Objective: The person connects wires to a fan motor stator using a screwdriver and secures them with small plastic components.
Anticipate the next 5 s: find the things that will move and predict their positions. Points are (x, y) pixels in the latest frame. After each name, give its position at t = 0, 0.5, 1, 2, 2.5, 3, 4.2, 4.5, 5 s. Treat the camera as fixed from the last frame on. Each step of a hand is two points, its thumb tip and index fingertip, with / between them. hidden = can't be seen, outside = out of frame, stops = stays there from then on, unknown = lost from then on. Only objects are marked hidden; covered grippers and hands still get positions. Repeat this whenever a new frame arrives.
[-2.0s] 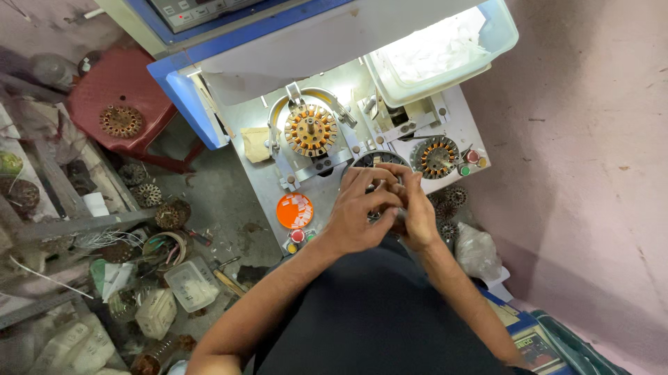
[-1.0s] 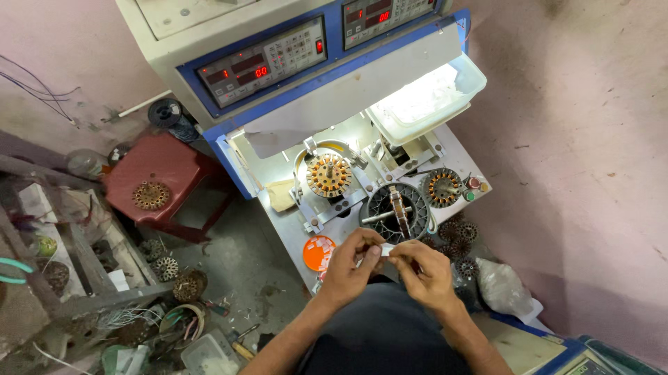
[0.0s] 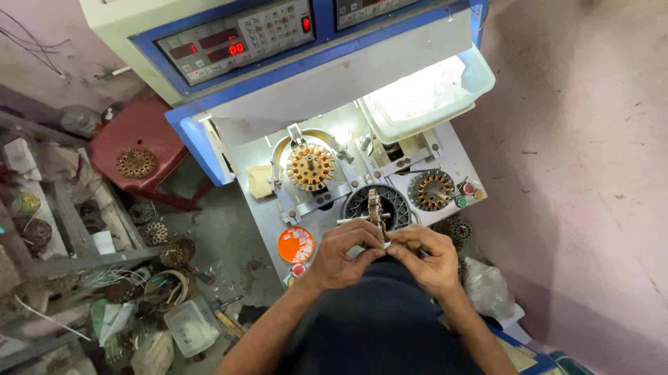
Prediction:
copper-wound fan stator with shaft: (376, 211) (376, 223) (372, 221) (366, 229) (364, 237) (367, 213) (373, 225) (373, 225) (374, 232)
small white plastic insulating strip: (387, 245) (385, 211) (376, 211) hidden hidden hidden hidden hidden hidden
small white plastic insulating strip: hidden hidden hidden hidden hidden hidden (383, 232) (379, 238) (380, 216)
left hand: (382, 253)/(377, 247) (393, 256)/(374, 189) (389, 249)/(374, 193) (360, 234)/(358, 226) (370, 242)/(371, 228) (389, 257)/(391, 251) (378, 236)/(376, 230) (375, 241)/(373, 237) (387, 261)/(372, 199)
right hand: (391, 249)/(392, 240) (392, 214)/(391, 204) (381, 215)/(380, 207) (372, 233)/(374, 222) (408, 206)/(379, 207) (422, 204)/(377, 206) (390, 233)/(392, 229) (382, 239)/(386, 235) (384, 218)/(386, 208)

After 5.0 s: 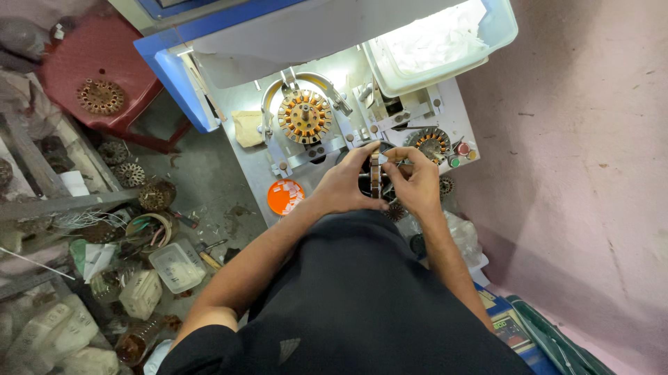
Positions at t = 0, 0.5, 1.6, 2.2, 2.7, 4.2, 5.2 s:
copper-wound fan stator with shaft: (376, 175) (371, 176) hidden (382, 148) (391, 156) (372, 168) (369, 173)
small white plastic insulating strip: (382, 159) (377, 172) hidden hidden hidden hidden hidden
small white plastic insulating strip: hidden hidden hidden hidden (393, 187) (381, 161) hidden
left hand: (387, 206)/(377, 140) (382, 206)/(375, 147) (391, 197)/(394, 183) (405, 204)/(405, 193) (396, 183)/(398, 172) (384, 196)/(373, 142) (381, 204)/(375, 151)
right hand: (387, 162)/(390, 151) (381, 176)/(383, 165) (432, 152)/(388, 154) (429, 152)/(386, 157) (403, 180)/(399, 176) (387, 166)/(389, 157) (383, 170)/(380, 160)

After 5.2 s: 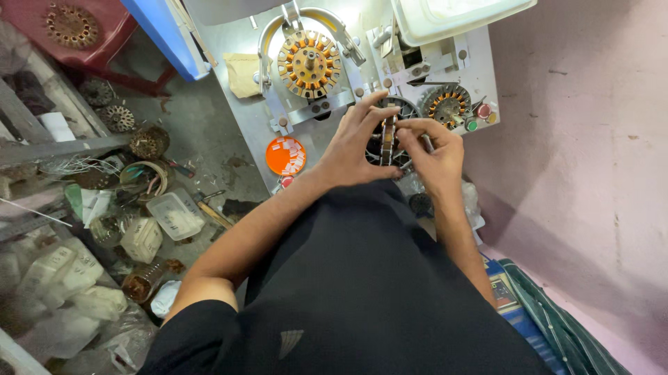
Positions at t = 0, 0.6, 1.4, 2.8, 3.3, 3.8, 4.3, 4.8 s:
copper-wound fan stator with shaft: (388, 135) (391, 123) (391, 123) (391, 141) (392, 139) (396, 116) stops
left hand: (398, 171)/(398, 110) (398, 142)/(398, 133) (397, 151)/(398, 144) (397, 177)/(396, 111) (410, 170)/(409, 118) (411, 159)/(412, 148) (408, 150)/(409, 136) (409, 152)/(408, 142)
right hand: (403, 132)/(401, 121) (412, 146)/(419, 135) (408, 151)/(413, 148) (403, 143)/(407, 124) (449, 118)/(416, 117) (437, 135)/(421, 130) (420, 147)/(424, 142) (417, 149)/(422, 147)

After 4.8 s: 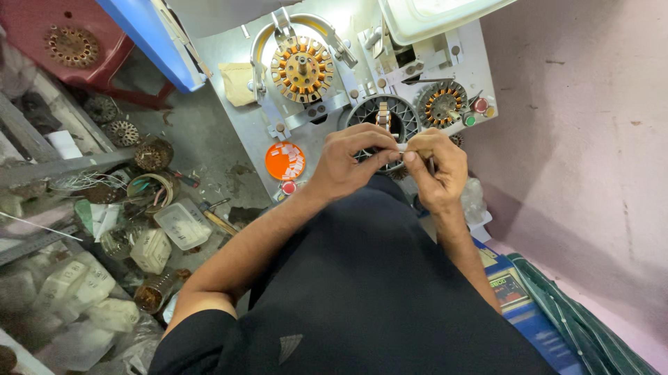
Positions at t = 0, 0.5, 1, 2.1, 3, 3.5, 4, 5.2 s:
copper-wound fan stator with shaft: (384, 119) (380, 139) (379, 140) hidden (383, 116) (381, 129) (381, 142) (378, 142)
small white plastic insulating strip: (402, 148) (392, 127) hidden hidden hidden hidden hidden hidden
small white plastic insulating strip: hidden hidden hidden hidden (396, 141) (392, 123) hidden hidden
left hand: (396, 154)/(395, 144) (389, 160)/(381, 115) (390, 176)/(381, 109) (394, 167)/(398, 155) (388, 147)/(386, 140) (388, 156)/(381, 108) (394, 173)/(383, 109) (394, 177)/(383, 108)
right hand: (405, 150)/(409, 148) (397, 133)/(398, 121) (387, 135)/(388, 127) (434, 116)/(390, 102) (401, 145)/(406, 140) (397, 128)/(396, 115) (389, 130)/(387, 122) (390, 134)/(388, 122)

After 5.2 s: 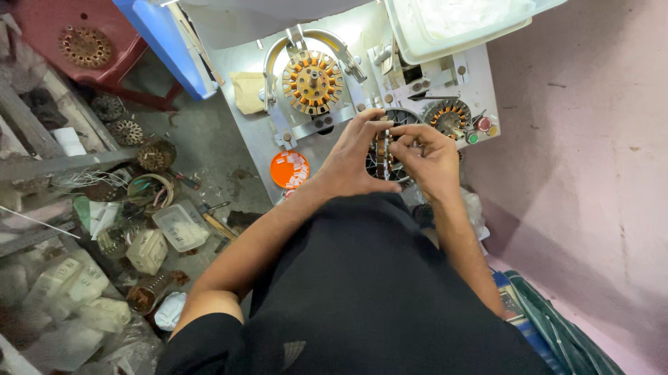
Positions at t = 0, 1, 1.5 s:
copper-wound fan stator with shaft: (384, 152) (382, 123) (382, 123)
left hand: (398, 187)/(391, 119) (397, 152)/(400, 143) (393, 153)/(392, 148)
right hand: (396, 145)/(394, 133) (411, 153)/(412, 135) (405, 155)/(410, 151)

